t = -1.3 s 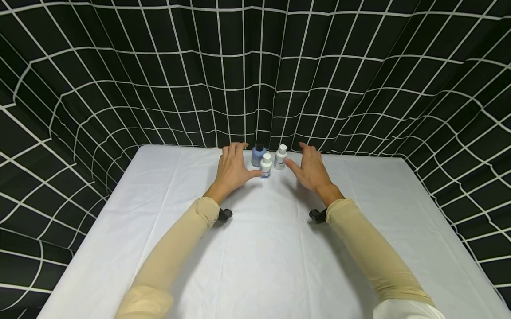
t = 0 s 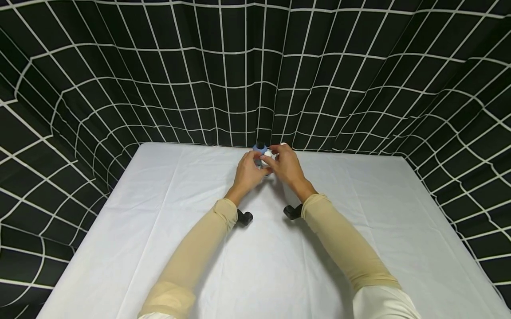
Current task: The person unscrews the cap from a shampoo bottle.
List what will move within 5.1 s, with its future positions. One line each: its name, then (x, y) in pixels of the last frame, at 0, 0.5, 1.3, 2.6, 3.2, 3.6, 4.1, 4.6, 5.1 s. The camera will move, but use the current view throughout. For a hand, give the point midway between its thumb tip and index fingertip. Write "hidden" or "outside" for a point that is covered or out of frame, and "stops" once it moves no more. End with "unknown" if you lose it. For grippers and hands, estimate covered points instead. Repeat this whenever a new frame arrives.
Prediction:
small white bottle with blue label: (267, 164) (268, 165) (269, 167) (280, 166) (279, 167) (280, 170) (281, 170) (281, 173) (284, 175)
white screw cap: (268, 153) (269, 155) (269, 157) (284, 154) (283, 157) (285, 157) (286, 157) stops
left hand: (272, 162) (272, 163) (275, 163) (290, 165) (291, 166) (290, 168) (291, 168) (293, 173) (294, 175)
right hand: (271, 152) (272, 155) (273, 157) (288, 153) (286, 156) (285, 156) (287, 156) stops

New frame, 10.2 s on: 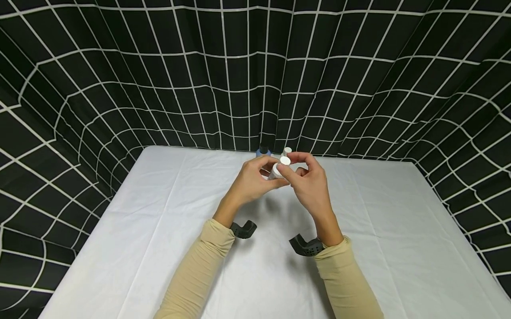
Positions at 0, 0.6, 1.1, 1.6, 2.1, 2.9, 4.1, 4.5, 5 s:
small white bottle with blue label: (279, 173) (277, 172) (280, 174) (280, 174) (282, 175) (281, 175) (254, 156) (241, 150) (216, 145)
white screw cap: (285, 161) (283, 160) (287, 162) (287, 162) (289, 162) (288, 163) (281, 164) (261, 167) (239, 169)
left hand: (291, 174) (289, 173) (292, 175) (292, 176) (294, 177) (293, 177) (265, 155) (253, 148) (225, 143)
right hand: (289, 161) (287, 159) (292, 162) (290, 163) (292, 162) (288, 161) (282, 162) (263, 165) (240, 169)

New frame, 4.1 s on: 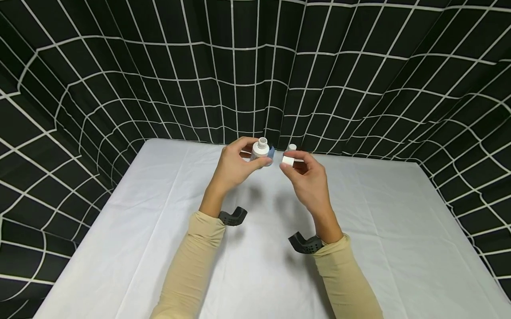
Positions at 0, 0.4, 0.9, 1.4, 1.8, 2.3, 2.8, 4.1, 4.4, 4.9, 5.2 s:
small white bottle with blue label: (260, 152) (246, 147) (220, 141) (214, 155) (214, 159) (213, 160) (214, 161) stops
white screw cap: (287, 161) (266, 164) (242, 165) (234, 171) (232, 174) (232, 175) (232, 176) hidden (233, 177) stops
left hand: (271, 152) (259, 145) (230, 138) (223, 152) (223, 156) (223, 157) (223, 153) (266, 146) (268, 147) (271, 150) (272, 150)
right hand: (288, 160) (269, 162) (244, 165) (236, 172) (235, 175) (235, 176) (236, 176) (278, 142) (273, 138) stops

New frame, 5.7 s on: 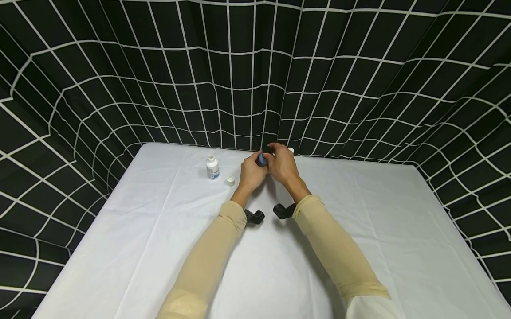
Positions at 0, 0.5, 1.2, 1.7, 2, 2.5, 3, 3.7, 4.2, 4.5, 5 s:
blue bottle with black cap: (264, 159) (270, 164) (276, 170) stops
left hand: (271, 158) (279, 163) (287, 172) (286, 171) (283, 168) (288, 168) (288, 170) (287, 172) (286, 174) (284, 173) (285, 169)
right hand: (272, 149) (279, 153) (286, 158) (287, 158) (286, 158) (286, 158) (285, 159) (282, 159) (280, 159) (280, 157) (283, 154)

